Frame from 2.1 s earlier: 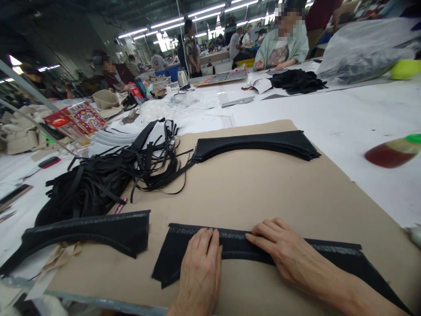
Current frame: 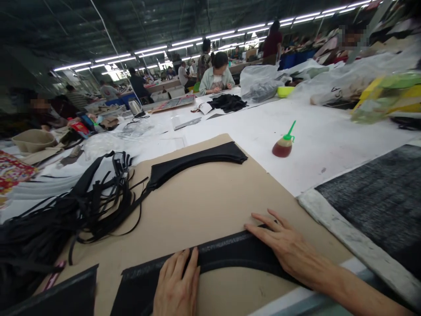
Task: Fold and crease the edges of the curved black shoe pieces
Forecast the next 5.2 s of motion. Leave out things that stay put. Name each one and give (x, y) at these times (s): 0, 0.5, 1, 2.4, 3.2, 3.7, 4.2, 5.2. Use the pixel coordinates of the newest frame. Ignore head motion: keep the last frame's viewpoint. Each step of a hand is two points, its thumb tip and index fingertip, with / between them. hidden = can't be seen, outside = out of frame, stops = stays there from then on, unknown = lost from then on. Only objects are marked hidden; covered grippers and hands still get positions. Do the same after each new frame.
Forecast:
curved black shoe piece: (220, 253) (213, 256) (193, 262) (184, 265) (186, 266) (185, 267) (186, 266) (197, 261)
left hand: (192, 267)/(197, 249) (194, 266)/(198, 248) (148, 259)/(158, 249) (118, 271)/(128, 271) (121, 280)/(128, 281) (114, 291)/(130, 274) (117, 291)/(137, 269) (130, 290)/(151, 264)
right hand: (273, 240)/(245, 228) (262, 246)/(241, 236) unknown

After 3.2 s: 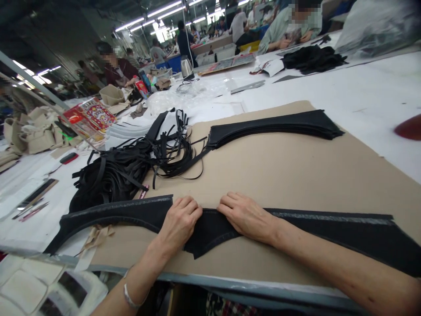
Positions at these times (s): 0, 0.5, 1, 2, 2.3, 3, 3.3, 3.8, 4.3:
curved black shoe piece: (260, 223) (257, 223) (257, 223) (271, 223) stops
left hand: (197, 213)/(201, 215) (193, 218)/(203, 211) (194, 219)/(208, 209) (205, 223)/(222, 210) (206, 222)/(223, 210) (221, 211)/(231, 209) (222, 217)/(232, 210) (218, 220)/(231, 210) (218, 221)/(232, 212)
right hand: (225, 211)/(225, 216) (225, 216)/(225, 220) (226, 217)/(223, 218) (242, 215)/(243, 217) (245, 215)/(242, 217) (246, 212)/(244, 216) (249, 215)/(244, 217) (252, 209)/(243, 212) (258, 211)/(251, 217)

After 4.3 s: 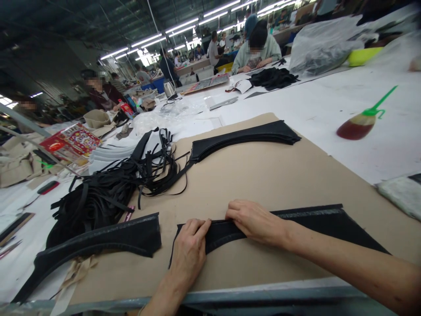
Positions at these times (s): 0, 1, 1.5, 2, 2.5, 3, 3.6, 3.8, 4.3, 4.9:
curved black shoe piece: (247, 226) (246, 222) (247, 222) (249, 222) (247, 224) (247, 223) (249, 222) (249, 223) (251, 222) (257, 220)
left hand: (200, 233)/(212, 222) (202, 236)/(217, 219) (203, 236)/(221, 217) (196, 240)/(208, 223) (185, 235)/(197, 224) (218, 226)/(229, 219) (217, 232)/(232, 217) (221, 231)/(235, 217) (232, 230)/(242, 218) (250, 227)/(254, 214)
right hand: (235, 218)/(230, 224) (235, 223)/(230, 222) (237, 223)/(230, 222) (239, 224)/(231, 222) (239, 220)/(234, 221) (241, 217)/(239, 220) (254, 217)/(254, 221) (259, 218)/(259, 220) (264, 219)/(262, 220) (281, 214)/(278, 214)

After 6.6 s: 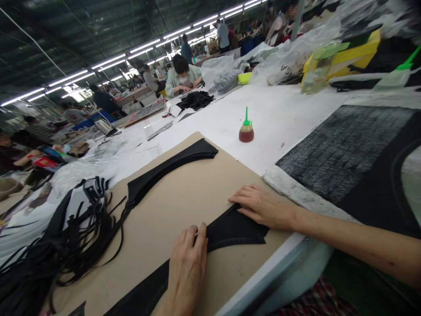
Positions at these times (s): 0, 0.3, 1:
left hand: (202, 239)/(205, 225) (214, 236)/(225, 220) (212, 237)/(226, 221)

